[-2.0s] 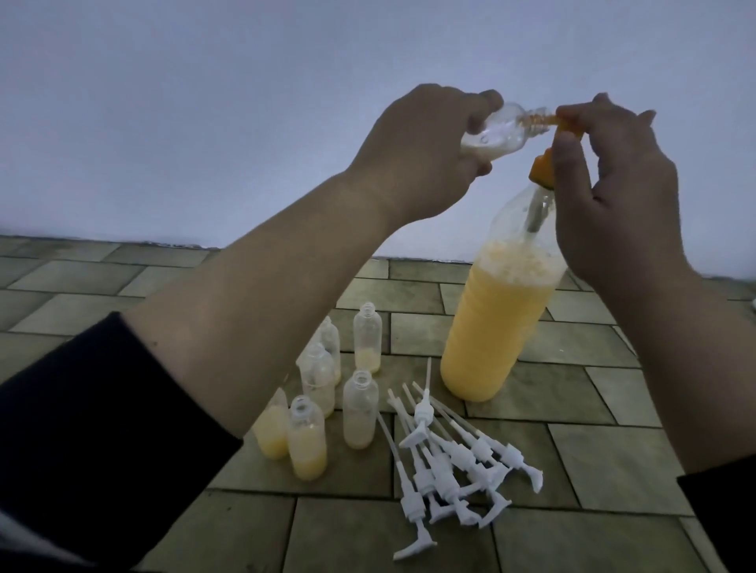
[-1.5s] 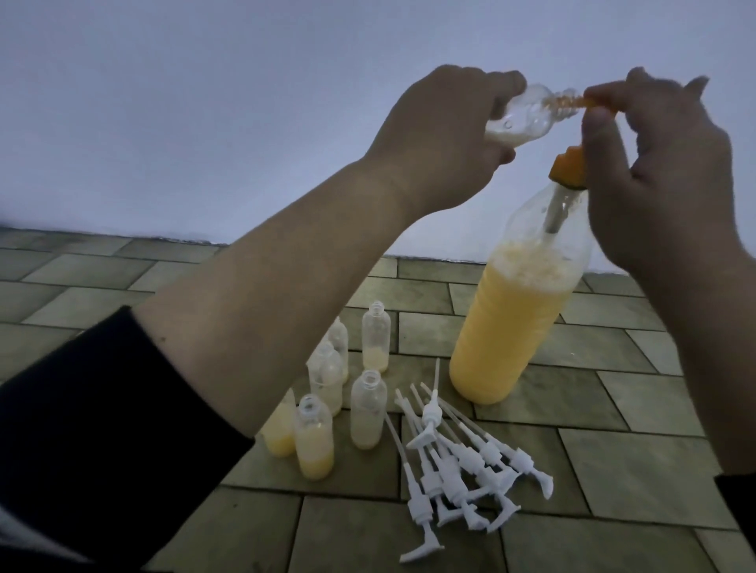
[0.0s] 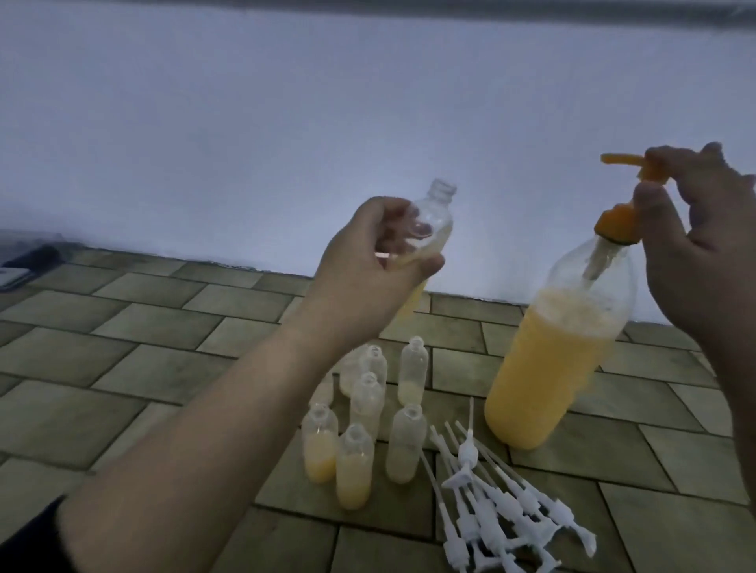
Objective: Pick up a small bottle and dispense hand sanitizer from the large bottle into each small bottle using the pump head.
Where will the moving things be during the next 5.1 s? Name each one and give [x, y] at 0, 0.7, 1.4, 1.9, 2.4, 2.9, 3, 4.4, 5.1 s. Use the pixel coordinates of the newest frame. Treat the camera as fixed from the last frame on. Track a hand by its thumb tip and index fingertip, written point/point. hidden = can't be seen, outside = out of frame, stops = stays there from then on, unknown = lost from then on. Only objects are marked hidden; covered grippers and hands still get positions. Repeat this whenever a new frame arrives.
small clear plastic bottle: [419, 246] [245, 408] [294, 410] [299, 420] stops
small clear plastic bottle: [323, 388] [323, 388] [323, 388] [323, 388] [313, 365] [386, 192] [471, 180] [557, 197] [567, 178]
large bottle of yellow sanitizer with orange pump: [565, 337] [554, 330] [553, 329] [552, 328] [553, 329] [557, 329] [558, 331] [560, 338] [566, 337]
left hand: [440, 252]/[421, 207] [261, 413]/[239, 379] [304, 429]/[296, 390] [288, 388]/[299, 356] [314, 386]/[323, 360] [390, 199]/[389, 174] [468, 199]/[459, 166] [548, 209]/[553, 168] [558, 190]/[558, 152]
right hand: [649, 178]/[646, 149] [625, 169]/[619, 142] [623, 172]/[628, 145] [617, 171]/[625, 142] [615, 170]/[620, 151] [624, 174]/[622, 143] [621, 177]/[620, 144] [616, 207]/[618, 180] [643, 172]/[630, 158]

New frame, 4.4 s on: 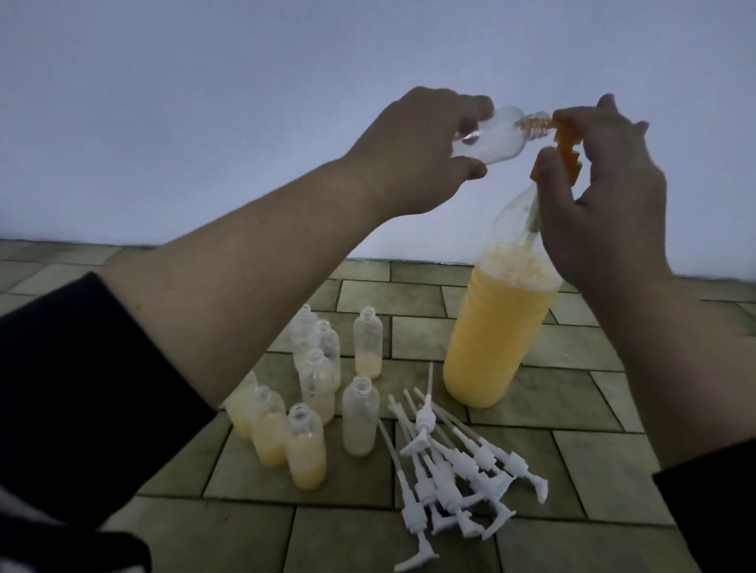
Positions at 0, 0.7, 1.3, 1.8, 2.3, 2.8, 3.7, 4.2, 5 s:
small clear plastic bottle: [490, 137] [499, 114] [504, 129] [500, 133] [498, 136] [495, 129] [493, 133] [380, 154] [230, 347]
left hand: [487, 156]/[491, 108] [494, 131]/[494, 88] [494, 152]/[497, 119] [486, 155]/[493, 123] [485, 154]/[493, 115] [489, 148]/[497, 104] [488, 150]/[493, 106] [403, 174]/[386, 128] [262, 369]/[263, 333]
right hand: [555, 147]/[558, 117] [580, 102]/[569, 90] [570, 141]/[572, 108] [580, 148]/[569, 110] [576, 138]/[566, 117] [595, 115]/[565, 111] [581, 129]/[563, 114] [585, 105]/[577, 84] [590, 106]/[580, 80]

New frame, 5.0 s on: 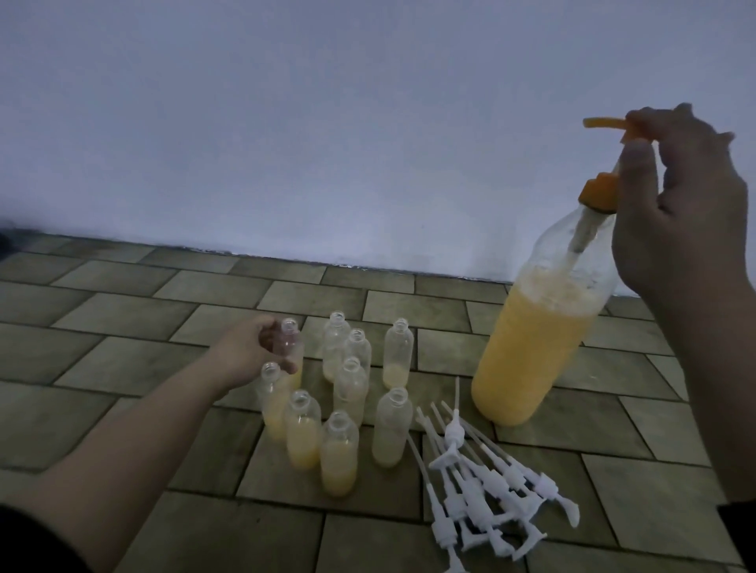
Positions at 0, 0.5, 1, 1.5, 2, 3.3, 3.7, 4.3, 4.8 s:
small clear plastic bottle: [391, 428] [391, 428] [415, 368] [445, 296] [483, 204] [560, 166] [562, 161] [561, 162] [559, 147]
left hand: [297, 374]/[298, 338] [221, 332]/[228, 301] [418, 406]/[410, 363] [431, 408]/[436, 373] [498, 152]/[488, 173] [556, 170]/[569, 113] [553, 165]/[572, 109] [548, 166]/[568, 114] [550, 152]/[568, 98]
right hand: [648, 140]/[635, 114] [645, 139]/[631, 117] [650, 141]/[634, 119] [642, 141]/[630, 122] [617, 149]/[620, 116] [588, 186]/[617, 146] [601, 180]/[620, 140] [622, 158]/[618, 143] [618, 138]/[614, 125]

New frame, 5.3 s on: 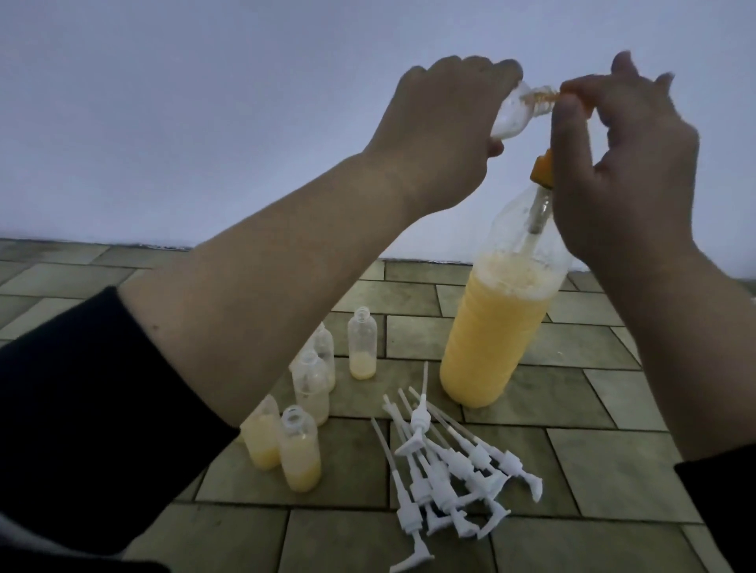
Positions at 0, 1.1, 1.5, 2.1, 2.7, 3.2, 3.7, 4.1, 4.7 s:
small clear plastic bottle: [508, 115] [492, 139] [498, 137] [496, 114] [366, 379] [361, 404] [355, 420] [348, 416] [348, 416]
left hand: [495, 119]/[516, 52] [489, 147]/[499, 93] [488, 147]/[501, 99] [494, 132]/[495, 79] [408, 377]/[385, 328] [372, 396]/[366, 331] [354, 397]/[367, 355] [385, 387]/[369, 337] [316, 386]/[310, 341]
right hand: [572, 97]/[565, 88] [539, 134]/[550, 109] [538, 146]/[551, 110] [573, 93]/[564, 71] [562, 114]/[567, 76] [563, 114]/[568, 77] [556, 117]/[565, 76] [554, 124]/[565, 78] [558, 113]/[560, 79]

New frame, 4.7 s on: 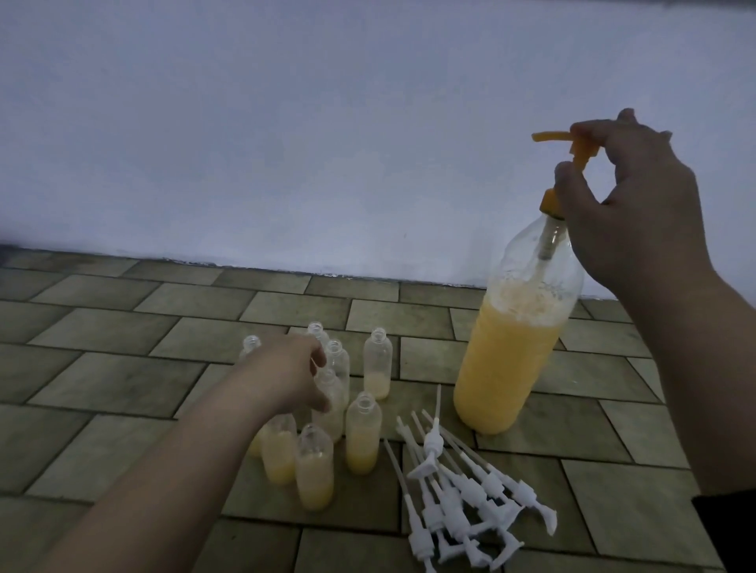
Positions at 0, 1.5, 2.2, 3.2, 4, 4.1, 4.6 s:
small clear plastic bottle: [328, 404] [484, 185] [512, 163] [524, 179] [527, 169] [520, 179] [519, 178]
left hand: [333, 405]/[329, 360] [486, 199]/[470, 178] [504, 178]/[504, 135] [516, 188]/[525, 135] [516, 173]/[524, 124] [511, 187]/[519, 139] [508, 185]/[516, 140]
right hand: [573, 157]/[574, 126] [575, 167]/[575, 124] [556, 198]/[573, 134] [542, 213]/[576, 157] [546, 207]/[577, 145] [543, 215]/[567, 154] [566, 209]/[568, 151]

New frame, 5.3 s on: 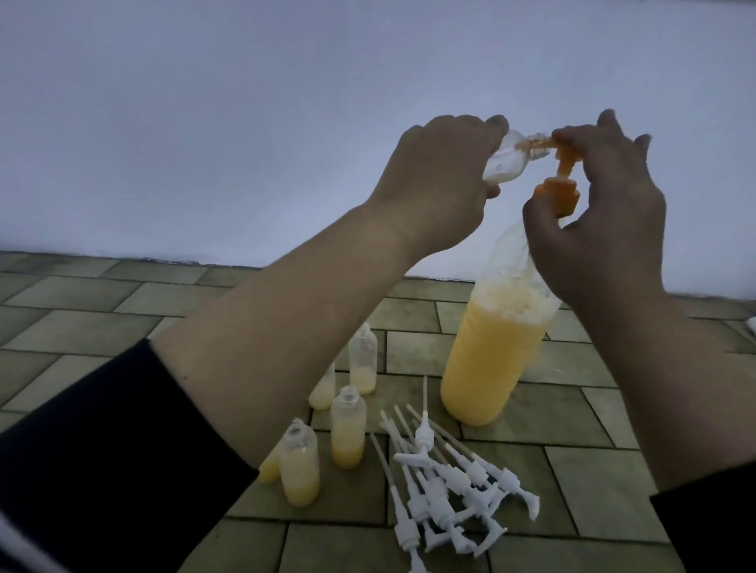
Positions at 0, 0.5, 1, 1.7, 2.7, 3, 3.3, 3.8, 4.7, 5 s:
small clear plastic bottle: [502, 160] [497, 165] [491, 171] [498, 149] [482, 153] [395, 206] [310, 322] [292, 382] [297, 407] [297, 407]
left hand: [492, 167]/[499, 124] [487, 174]/[497, 129] [483, 179]/[492, 137] [486, 155]/[497, 111] [488, 172]/[484, 130] [422, 198]/[407, 166] [339, 321]/[326, 280] [312, 387]/[299, 339] [276, 329]/[283, 291] [287, 360]/[318, 324]
right hand: [546, 189]/[557, 134] [536, 184]/[550, 139] [531, 166]/[540, 143] [562, 127]/[554, 127] [560, 131]/[550, 116] [542, 146]/[545, 117] [541, 140]/[545, 113] [543, 140]/[548, 113] [538, 140]/[544, 113] [528, 137]/[541, 115]

